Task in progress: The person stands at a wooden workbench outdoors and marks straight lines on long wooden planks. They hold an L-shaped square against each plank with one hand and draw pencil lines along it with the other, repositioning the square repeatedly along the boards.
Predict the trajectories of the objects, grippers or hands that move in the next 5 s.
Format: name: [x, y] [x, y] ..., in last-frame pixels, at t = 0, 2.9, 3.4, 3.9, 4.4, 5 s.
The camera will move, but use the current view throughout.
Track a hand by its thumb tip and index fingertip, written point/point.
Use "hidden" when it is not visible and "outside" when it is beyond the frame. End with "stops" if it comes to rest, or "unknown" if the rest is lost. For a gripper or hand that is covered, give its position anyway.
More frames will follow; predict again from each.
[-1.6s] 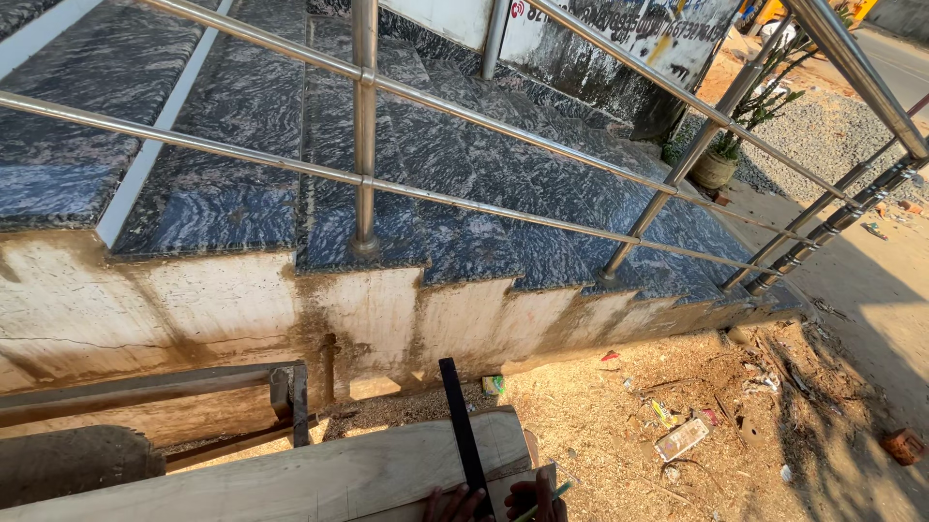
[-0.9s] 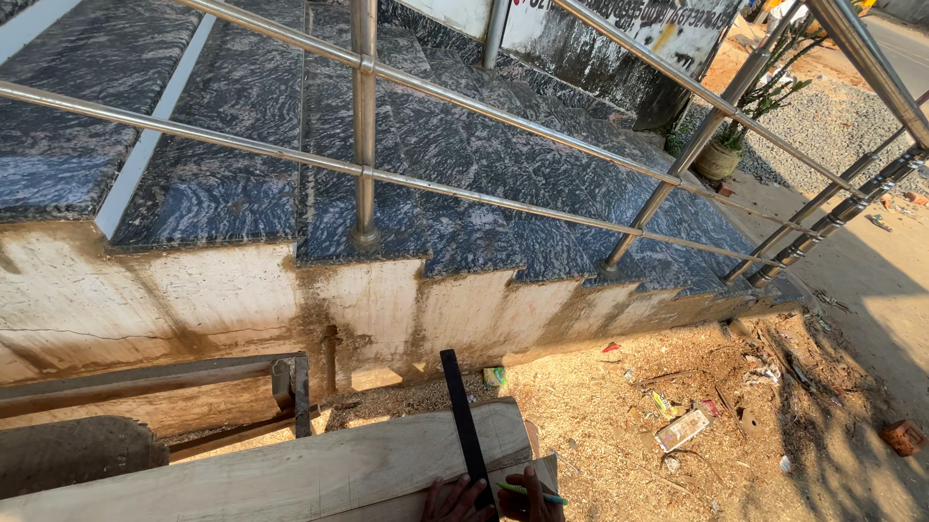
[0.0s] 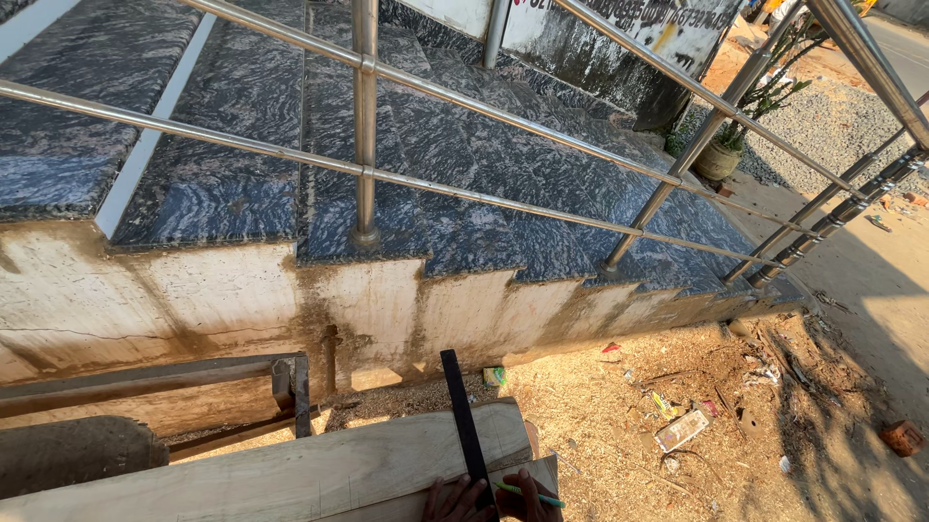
green pencil: [530, 494] [501, 484] [524, 491] [538, 492] [529, 492] [524, 493]
left hand: [495, 511]/[507, 494] [496, 505]/[504, 477] outside/[497, 479] outside/[500, 503] outside/[499, 505] outside/[499, 505]
right hand: [526, 462]/[506, 474] [511, 463]/[495, 473] [514, 464]/[499, 470] [527, 480]/[516, 472] [514, 481]/[510, 473] [508, 484]/[505, 473]

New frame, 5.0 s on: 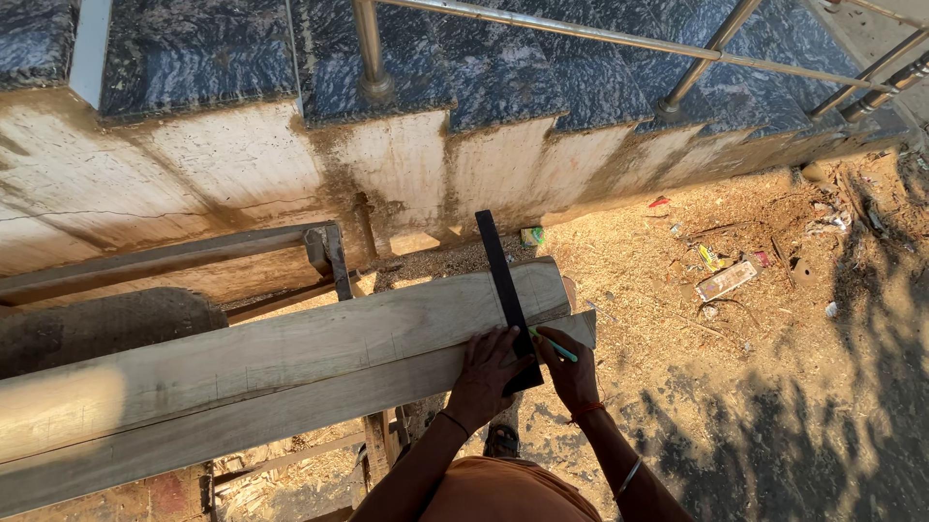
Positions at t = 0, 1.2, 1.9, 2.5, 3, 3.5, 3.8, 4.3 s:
left hand: [518, 398]/[532, 356] [508, 391]/[529, 357] [527, 348]/[529, 328] [528, 341]/[526, 320] unknown
right hand: [540, 339]/[538, 330] [538, 345]/[536, 337] [523, 338]/[521, 330] [520, 324]/[519, 321] [525, 326]/[522, 323] [529, 330]/[525, 327] stops

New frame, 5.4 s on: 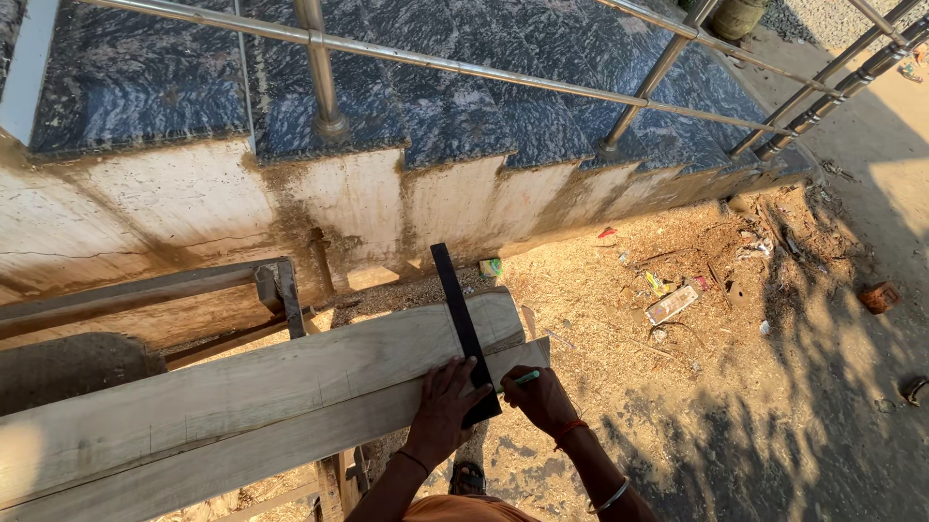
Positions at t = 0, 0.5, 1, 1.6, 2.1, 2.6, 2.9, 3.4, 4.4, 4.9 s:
black L-shaped try square: [463, 328] [465, 326] [465, 325] [463, 325] [465, 326] [462, 326] [461, 326] [446, 347] [435, 335] [426, 329]
green pencil: [520, 380] [512, 364] [512, 357] [512, 361] [531, 381] [526, 389] [512, 393] [485, 416] [478, 406] [475, 401]
left hand: [472, 427]/[489, 387] [476, 426]/[491, 386] [475, 426]/[491, 384] [475, 429]/[491, 386] [476, 430]/[493, 385] [471, 425]/[488, 386] [458, 418]/[480, 389] [450, 453]/[464, 421] [437, 436]/[451, 407] [432, 437]/[446, 403]
right hand: [504, 376]/[503, 383] [497, 361]/[495, 359] [496, 356]/[493, 351] [496, 360]/[493, 357] [514, 381]/[513, 387] [514, 393]/[505, 401] [505, 399]/[501, 409] [477, 425]/[468, 436] [464, 414]/[461, 428] [458, 409]/[455, 424]

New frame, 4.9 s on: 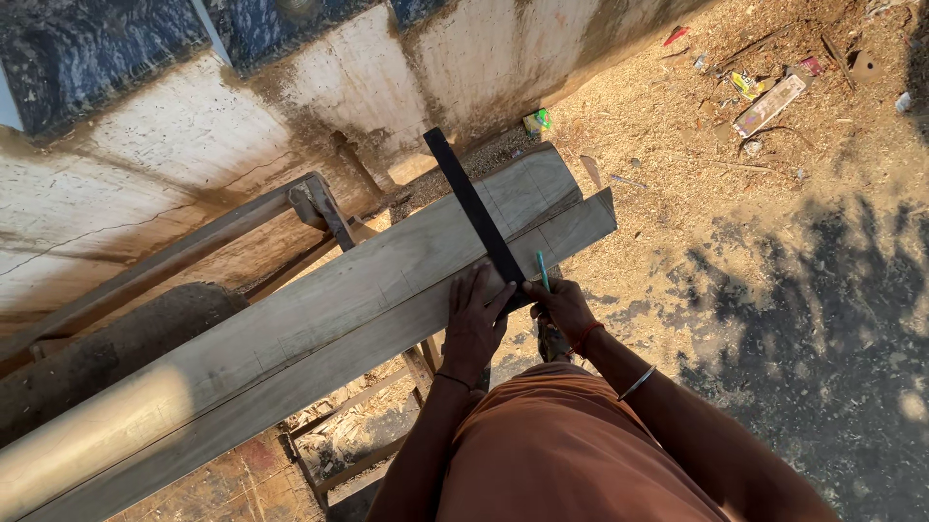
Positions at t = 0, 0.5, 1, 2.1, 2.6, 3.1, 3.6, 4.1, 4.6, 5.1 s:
green pencil: [543, 274] [541, 274] [536, 274] [534, 275] [545, 277] [534, 263] [522, 261] [534, 253] [556, 274] [562, 276]
right hand: [528, 284]/[528, 299] [523, 285]/[521, 296] [522, 284]/[519, 294] [519, 285]/[516, 296] [535, 277]/[531, 293] [523, 260]/[520, 250] [511, 261]/[506, 249] [522, 252]/[518, 244] [544, 267]/[537, 264] [551, 270]/[543, 264]

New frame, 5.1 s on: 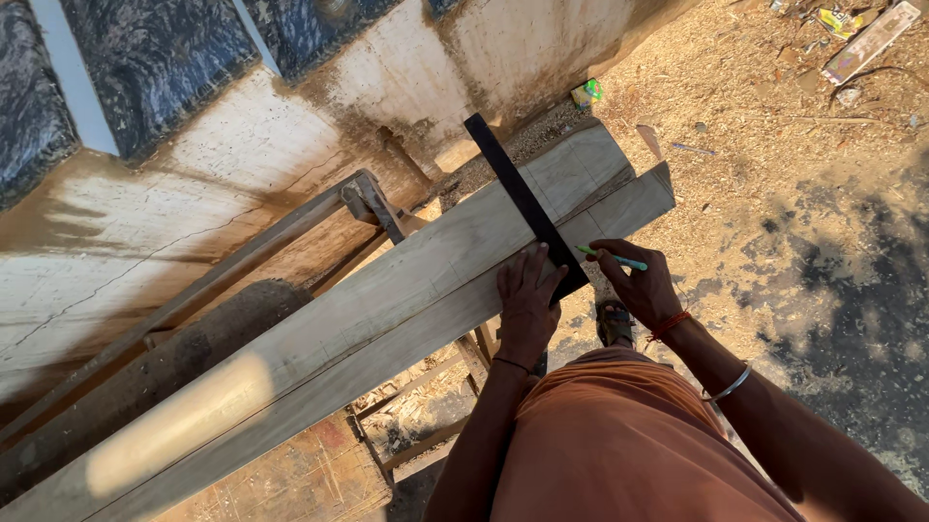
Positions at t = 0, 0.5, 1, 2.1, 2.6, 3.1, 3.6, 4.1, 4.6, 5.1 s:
black L-shaped try square: [527, 202] [549, 187] [555, 178] [526, 196] [529, 197] [523, 202] [508, 236] [464, 249] [460, 242] [457, 244]
green pencil: [614, 258] [631, 232] [634, 222] [590, 236] [602, 242] [633, 252] [575, 298] [537, 302] [532, 299] [529, 305]
left hand: [557, 302]/[564, 268] [583, 291]/[592, 254] [591, 285]/[599, 248] [556, 300]/[566, 266] [559, 299]/[568, 266] [547, 310]/[549, 280] [540, 341]/[536, 312] [497, 346]/[493, 318] [487, 342]/[489, 309] [487, 346]/[489, 314]
right hand: [601, 253]/[594, 246] [615, 231]/[609, 219] [619, 222]/[613, 212] [580, 241]/[574, 229] [588, 244]/[583, 234] [615, 250]/[603, 267] [564, 300]/[566, 319] [525, 307]/[521, 317] [517, 303]/[512, 313] [514, 310]/[510, 317]

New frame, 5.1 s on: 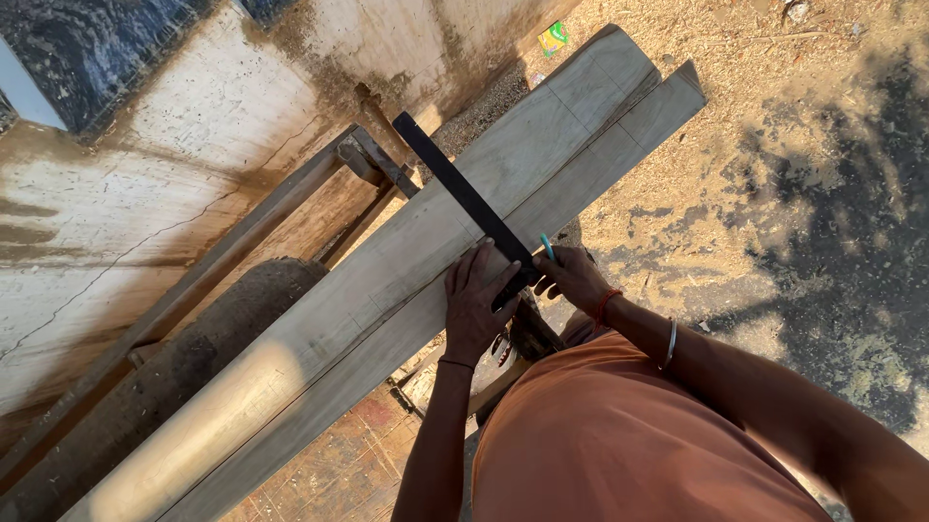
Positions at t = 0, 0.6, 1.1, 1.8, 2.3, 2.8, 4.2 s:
green pencil: [549, 251] [546, 251] [567, 233] [531, 224] [533, 226] [539, 219] [529, 230]
right hand: [536, 259]/[531, 267] [534, 258]/[528, 267] [554, 234]/[556, 251] [523, 227]/[518, 218] [525, 230]/[521, 222] [531, 224]/[527, 216] [521, 234]/[516, 226]

